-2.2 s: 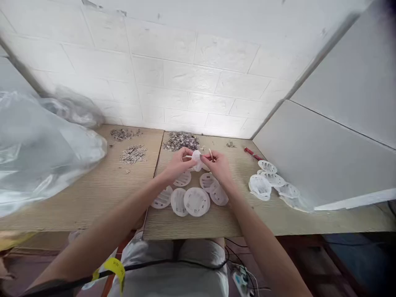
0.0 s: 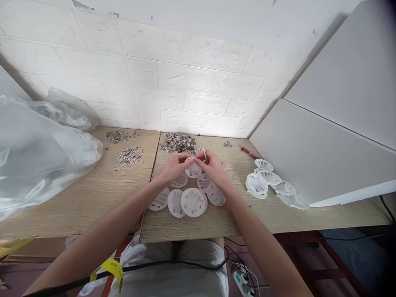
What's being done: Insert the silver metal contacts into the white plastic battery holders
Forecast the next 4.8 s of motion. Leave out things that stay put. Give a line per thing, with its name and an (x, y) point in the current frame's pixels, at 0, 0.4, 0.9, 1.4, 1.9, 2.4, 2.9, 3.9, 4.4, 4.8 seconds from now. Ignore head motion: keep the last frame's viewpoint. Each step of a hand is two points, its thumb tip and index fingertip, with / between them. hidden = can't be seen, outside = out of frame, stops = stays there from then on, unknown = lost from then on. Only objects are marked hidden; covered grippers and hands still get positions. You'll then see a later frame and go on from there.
thin wooden stick tool: (205, 154) (204, 154) (204, 154) (209, 153) (198, 158) stops
left hand: (197, 158)/(198, 160) (193, 161)/(196, 163) (193, 161)/(194, 159) (192, 149)/(197, 149) (189, 147)/(194, 151) (194, 154)/(195, 152) (190, 147)/(194, 149) stops

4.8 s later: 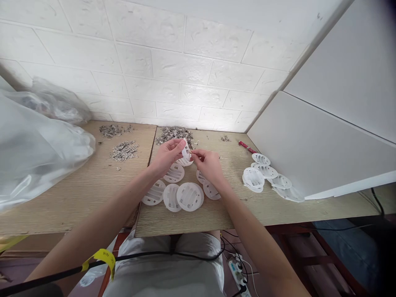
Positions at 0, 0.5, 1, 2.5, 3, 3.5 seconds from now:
white round plastic battery holder: (186, 150) (188, 153) (189, 154) (188, 155) (184, 151) (153, 159)
thin wooden stick tool: (195, 155) (196, 157) hidden (200, 148) (195, 151) hidden
left hand: (185, 141)/(187, 143) (189, 147)/(189, 144) (192, 149)/(192, 146) (191, 151)/(193, 144) (186, 151)/(187, 153) (156, 157)/(147, 157)
right hand: (194, 156)/(187, 155) (195, 158)/(189, 161) (195, 158)/(190, 162) (195, 149)/(194, 150) (189, 151)/(188, 153) (159, 157)/(164, 150)

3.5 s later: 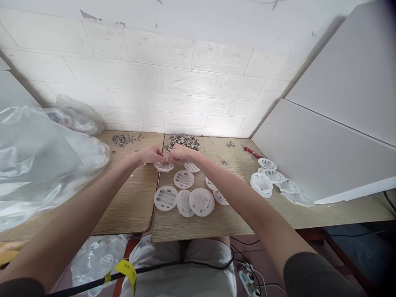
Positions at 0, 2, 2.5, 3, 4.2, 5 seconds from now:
white round plastic battery holder: (164, 166) hidden (177, 165) (166, 160) (174, 156) (176, 162)
thin wooden stick tool: hidden hidden hidden (159, 134) (192, 150) (190, 154)

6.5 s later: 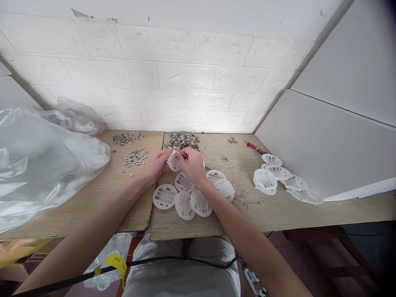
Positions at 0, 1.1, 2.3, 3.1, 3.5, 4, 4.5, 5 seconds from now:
white round plastic battery holder: (174, 161) (174, 161) (168, 149) (171, 151) stops
thin wooden stick tool: hidden hidden hidden hidden (202, 158) (189, 153) (185, 155) (185, 155)
left hand: (174, 148)/(178, 154) (171, 147)/(178, 153) (163, 142)/(172, 144) (166, 144)/(174, 146) stops
right hand: (178, 153)/(179, 159) (179, 153)/(180, 157) (194, 156)/(197, 159) (206, 166)/(202, 166) (206, 158)/(204, 163) (187, 153)/(187, 159) (182, 153)/(181, 158) (182, 155)/(180, 159)

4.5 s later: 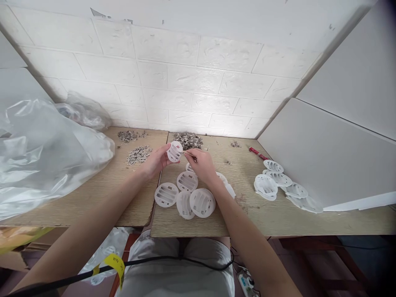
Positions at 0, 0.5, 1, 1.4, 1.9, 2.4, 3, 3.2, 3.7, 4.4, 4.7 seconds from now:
thin wooden stick tool: (189, 155) (188, 155) (189, 158) (189, 160) (194, 155) (188, 155) (187, 156) (186, 158) (185, 161) (199, 158) (196, 160)
left hand: (171, 143)/(179, 146) (171, 143)/(179, 147) (174, 148)/(181, 156) (179, 152)/(184, 158) (168, 141)/(177, 146) (166, 141)/(176, 145) (168, 142)/(177, 146) (170, 144)/(178, 149) (174, 149)/(180, 157) (167, 147)/(173, 145) (172, 150)/(173, 148)
right hand: (186, 153)/(184, 158) (186, 155)/(183, 159) (185, 156)/(191, 166) (184, 157)/(189, 167) (189, 155)/(193, 162) (185, 155)/(185, 161) (185, 157)/(186, 165) (184, 158)/(184, 163) (182, 159)/(182, 163) (198, 159)/(199, 167) (193, 160)/(192, 160)

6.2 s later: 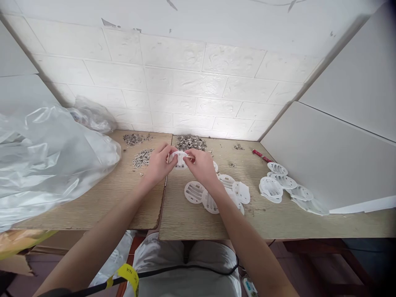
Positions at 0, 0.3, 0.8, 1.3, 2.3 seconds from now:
white round plastic battery holder: (179, 159) (176, 167) (171, 181) (183, 168) (180, 171)
thin wooden stick tool: (189, 157) (191, 156) (200, 163) (205, 174) (241, 252)
left hand: (177, 156)/(178, 155) (173, 162)/(174, 163) (170, 176)/(170, 177) (180, 162)/(182, 162) (178, 167)/(179, 165)
right hand: (185, 157)/(182, 156) (189, 157)/(186, 153) (196, 162)/(192, 160) (192, 172)/(192, 162) (214, 226)/(206, 224)

